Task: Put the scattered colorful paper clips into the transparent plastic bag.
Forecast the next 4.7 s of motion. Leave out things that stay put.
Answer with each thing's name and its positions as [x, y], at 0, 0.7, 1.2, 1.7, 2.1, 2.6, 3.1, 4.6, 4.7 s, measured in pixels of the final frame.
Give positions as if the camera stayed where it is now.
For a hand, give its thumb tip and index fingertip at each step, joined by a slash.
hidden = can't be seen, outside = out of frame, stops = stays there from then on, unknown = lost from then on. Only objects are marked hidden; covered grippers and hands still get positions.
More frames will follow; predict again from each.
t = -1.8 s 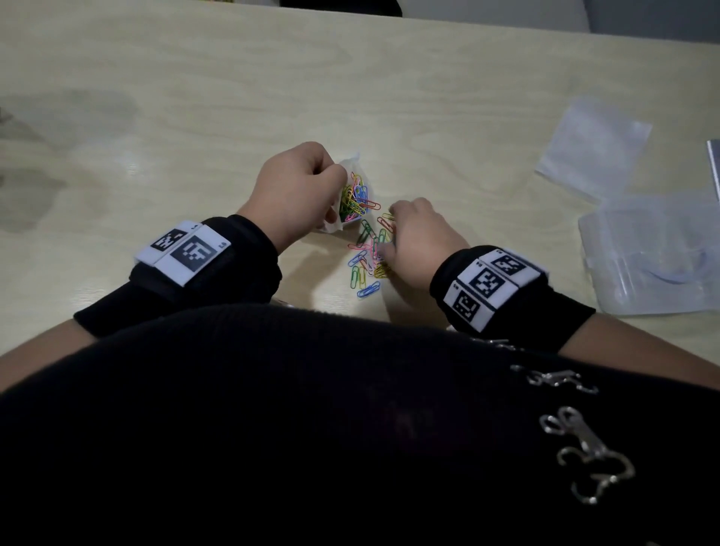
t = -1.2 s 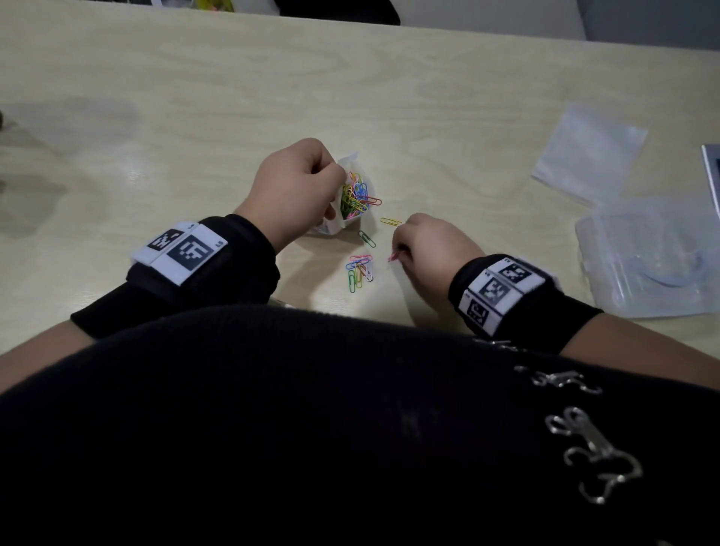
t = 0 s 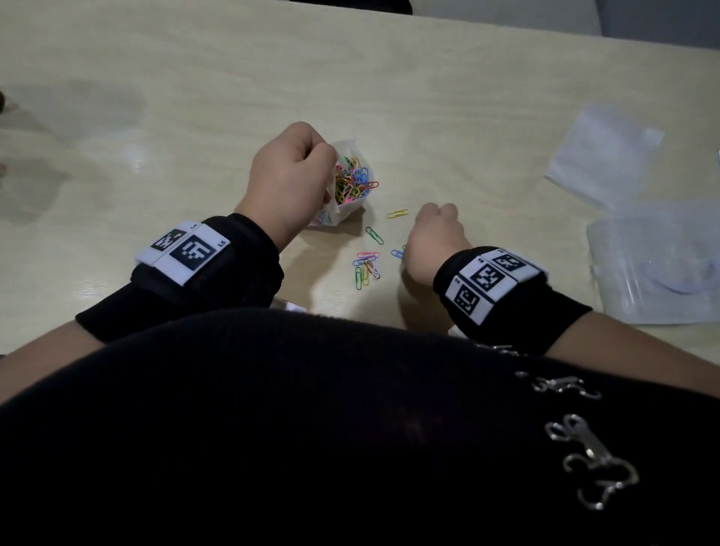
translucent zip bag of paper clips: [344, 186] [352, 189] [370, 203] [361, 198] [360, 196] [360, 193] [362, 193] stops
bunch of colorful paper clips: [367, 268] [395, 259] [403, 253] [403, 253] [399, 253] [404, 253] [410, 254] hidden hidden
blue paper clip: hidden hidden hidden hidden hidden hidden [423, 275] [374, 257] [375, 260]
left hand: [326, 152]/[327, 163] [336, 159]/[336, 170] [358, 176]/[352, 187] [345, 169]/[345, 181] [344, 168]/[344, 180] [344, 165]/[344, 177] [346, 168]/[344, 178] [353, 163]/[349, 177] [353, 163]/[349, 175]
right hand: [416, 248]/[427, 222] [409, 257]/[394, 252] [398, 184]/[401, 176] [453, 266]/[464, 223] [409, 265]/[409, 240] [400, 278]/[394, 259] [416, 243]/[411, 239] [395, 258]/[385, 248] [399, 255]/[389, 246]

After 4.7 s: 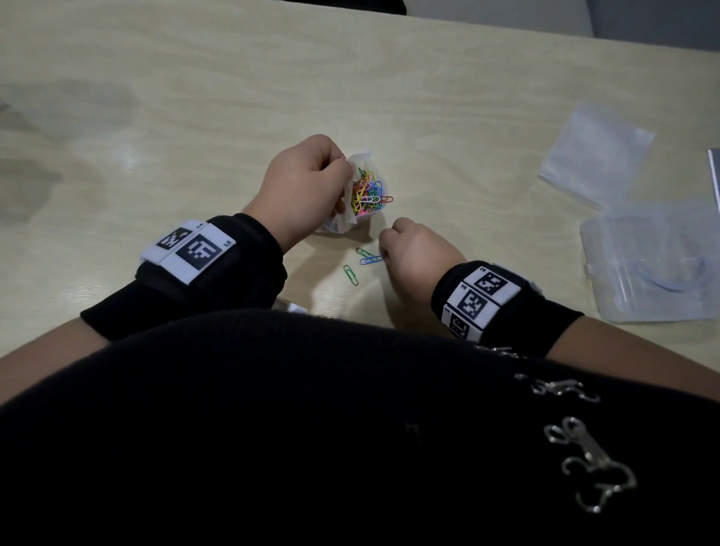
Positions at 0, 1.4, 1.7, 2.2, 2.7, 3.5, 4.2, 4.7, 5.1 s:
translucent zip bag of paper clips: [361, 195] [357, 191] [355, 190] [357, 192] [356, 193] [339, 182] [410, 218] [469, 246] [470, 261]
green paper clip: [350, 275] [350, 275] [350, 275] [350, 275] [350, 275] [350, 275] [481, 270] [574, 246] hidden
blue paper clip: [371, 260] [371, 260] [372, 261] [375, 263] [402, 232] hidden hidden hidden hidden
left hand: [348, 163]/[345, 176] [342, 158]/[341, 172] [341, 158]/[340, 170] [343, 159]/[342, 172] [342, 162]/[341, 176] [323, 137]/[329, 149] [380, 173]/[385, 178] [478, 208]/[482, 220] [469, 222]/[472, 234]
right hand: [395, 254]/[385, 246] [404, 273]/[416, 274] [352, 261]/[359, 235] [384, 260]/[380, 253] [403, 234]/[410, 238] [352, 280]/[349, 267] [478, 255]/[475, 257] [536, 214]/[528, 206] [521, 273]/[518, 270]

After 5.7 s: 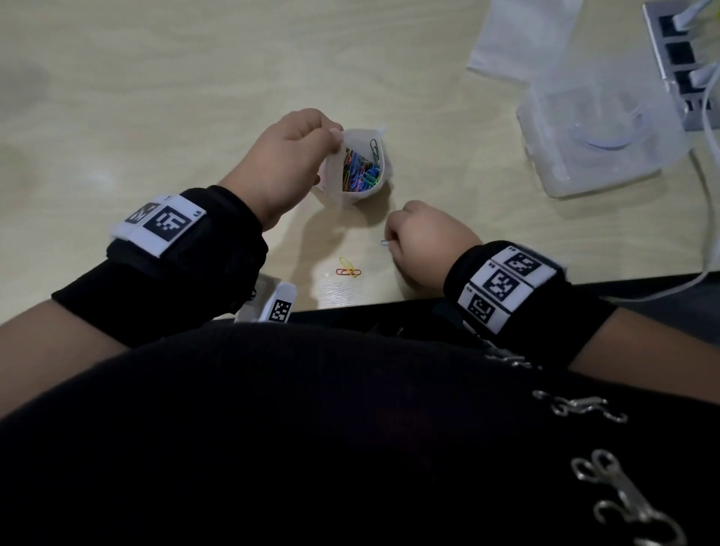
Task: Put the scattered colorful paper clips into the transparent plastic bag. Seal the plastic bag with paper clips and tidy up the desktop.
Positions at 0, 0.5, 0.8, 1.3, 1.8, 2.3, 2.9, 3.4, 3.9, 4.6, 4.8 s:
translucent zip bag of paper clips: [354, 167] [340, 179] [346, 183] [377, 187] [385, 164] [421, 129] [442, 100] [454, 72] [449, 90] [427, 83] [429, 91]
blue paper clip: [386, 242] [344, 267] [367, 230] [419, 146] hidden hidden hidden hidden hidden hidden hidden
red and yellow paper clips: [348, 269] [372, 240] [389, 220] [423, 179] hidden hidden hidden hidden hidden hidden hidden
left hand: [338, 135]/[343, 145] [323, 149]/[327, 159] [333, 149]/[332, 164] [370, 150]/[365, 169] [369, 116]/[374, 129] [419, 65]/[423, 76] [411, 72]/[415, 70] [411, 40]/[425, 33] [420, 71]/[422, 39] [407, 50]/[412, 30] [473, 52]/[463, 16]
right hand: [395, 237]/[391, 234] [357, 254]/[350, 251] [402, 235]/[395, 229] [417, 156]/[419, 149] [426, 107]/[410, 111] [459, 97]/[452, 100] [508, 49]/[499, 55] [527, 20]/[519, 16] [507, 27]/[493, 13] [472, 53]/[473, 76] [462, 53]/[460, 65]

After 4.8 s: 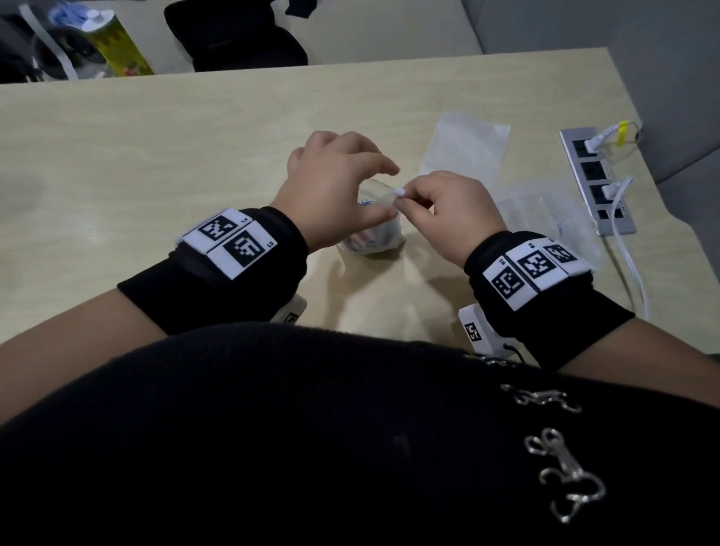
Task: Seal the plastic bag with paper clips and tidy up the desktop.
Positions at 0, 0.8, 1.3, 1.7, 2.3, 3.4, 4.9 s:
translucent zip bag of paper clips: [375, 222] [390, 217] [366, 221] [368, 242] [376, 255] hidden [382, 217]
empty translucent zip bag: [466, 147] [466, 147] [466, 147] [466, 147] [466, 147] [456, 162] hidden
clear plastic box with handle: [543, 216] [543, 216] [543, 216] [543, 216] [523, 230] [528, 221] [528, 222]
left hand: [402, 206]/[396, 172] [351, 182]/[347, 180] [355, 199]/[336, 167] [381, 265]/[380, 241] [402, 286]/[393, 232] [441, 194]/[441, 197] [500, 169]/[480, 167]
right hand: [398, 196]/[399, 201] [446, 192]/[446, 203] [421, 186]/[420, 192] [426, 197]/[415, 198] [485, 280]/[523, 220] [535, 250]/[569, 232] [533, 245]/[550, 225]

